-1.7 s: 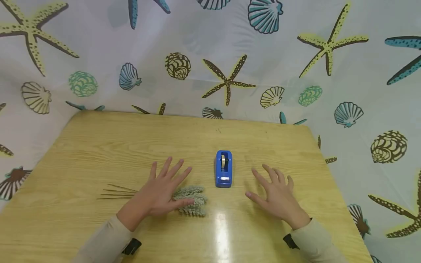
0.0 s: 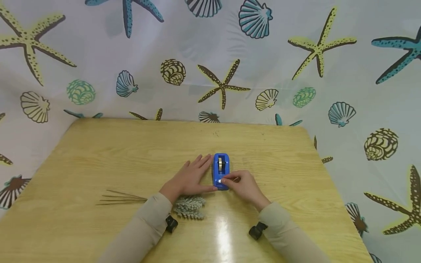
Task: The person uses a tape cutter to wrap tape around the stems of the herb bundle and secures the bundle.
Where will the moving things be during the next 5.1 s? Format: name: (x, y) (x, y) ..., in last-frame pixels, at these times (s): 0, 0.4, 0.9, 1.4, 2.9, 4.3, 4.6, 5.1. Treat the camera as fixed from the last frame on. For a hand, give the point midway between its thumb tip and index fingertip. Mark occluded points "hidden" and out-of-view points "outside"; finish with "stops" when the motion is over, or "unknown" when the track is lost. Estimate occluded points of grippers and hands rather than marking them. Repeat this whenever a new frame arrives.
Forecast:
strip of clear tape: hidden (221, 180) (220, 180) (219, 180) (221, 184) (222, 188) stops
right hand: (210, 175) (210, 174) (209, 175) (208, 176) (210, 182) (211, 189) stops

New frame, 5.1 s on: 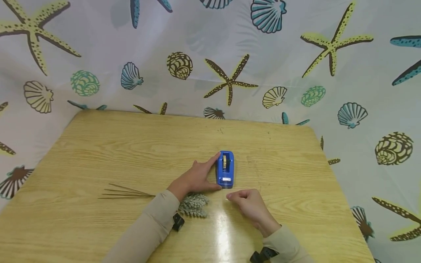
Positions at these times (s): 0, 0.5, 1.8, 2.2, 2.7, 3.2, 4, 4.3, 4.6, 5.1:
dried herb bundle with pale green heads: (185, 204) (185, 204) (185, 204) (185, 204) (169, 202) (183, 208) (201, 207) (214, 207) (221, 206) (224, 203)
right hand: (215, 190) (214, 192) (214, 200) (213, 199) (212, 200) (214, 199) (221, 196) (219, 196) (221, 195) (213, 196)

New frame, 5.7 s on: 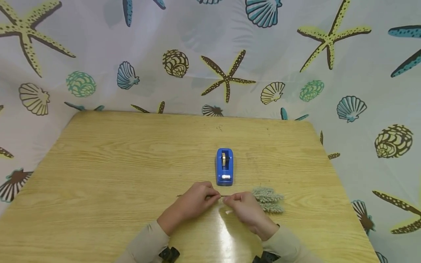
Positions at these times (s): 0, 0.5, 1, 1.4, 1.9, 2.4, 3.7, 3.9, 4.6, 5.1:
dried herb bundle with pale green heads: (257, 199) (257, 197) (259, 198) (266, 199) (266, 199) (266, 199) (269, 196) (269, 196) stops
right hand: (212, 194) (212, 194) (214, 195) (215, 187) (215, 189) (215, 189) (220, 188) stops

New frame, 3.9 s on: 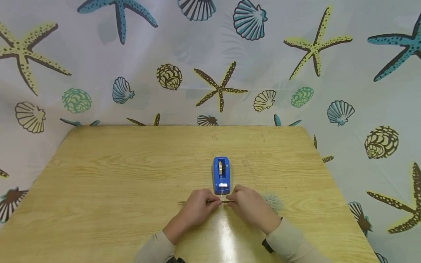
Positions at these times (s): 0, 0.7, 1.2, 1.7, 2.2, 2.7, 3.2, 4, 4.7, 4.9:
dried herb bundle with pale green heads: (266, 202) (268, 201) (268, 199) (270, 201) (267, 199) (267, 196) (268, 197) (267, 192) stops

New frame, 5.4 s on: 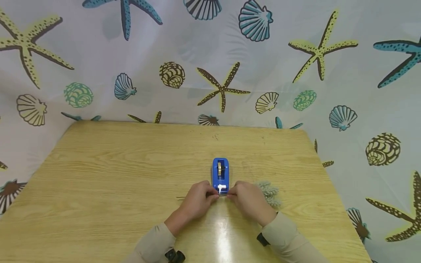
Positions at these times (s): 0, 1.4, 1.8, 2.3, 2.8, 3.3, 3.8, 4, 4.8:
left hand: (207, 190) (207, 188) (207, 187) (208, 187) (208, 187) (207, 186) (205, 185) (206, 186) (209, 171)

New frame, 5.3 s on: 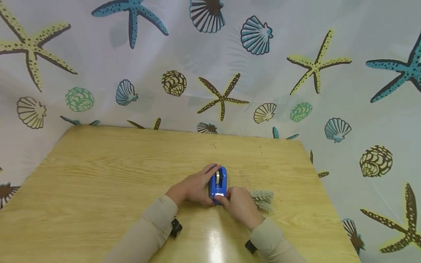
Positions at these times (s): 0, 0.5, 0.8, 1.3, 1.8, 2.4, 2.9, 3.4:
dried herb bundle with pale green heads: (257, 200) (255, 203) (256, 208) (261, 206) (260, 206) (261, 208) (263, 213) (263, 219)
left hand: (208, 178) (207, 179) (207, 179) (203, 184) (205, 199) (205, 202) (205, 205) (203, 209)
right hand: (208, 193) (207, 195) (208, 198) (211, 196) (211, 200) (210, 202) (211, 206) (210, 211)

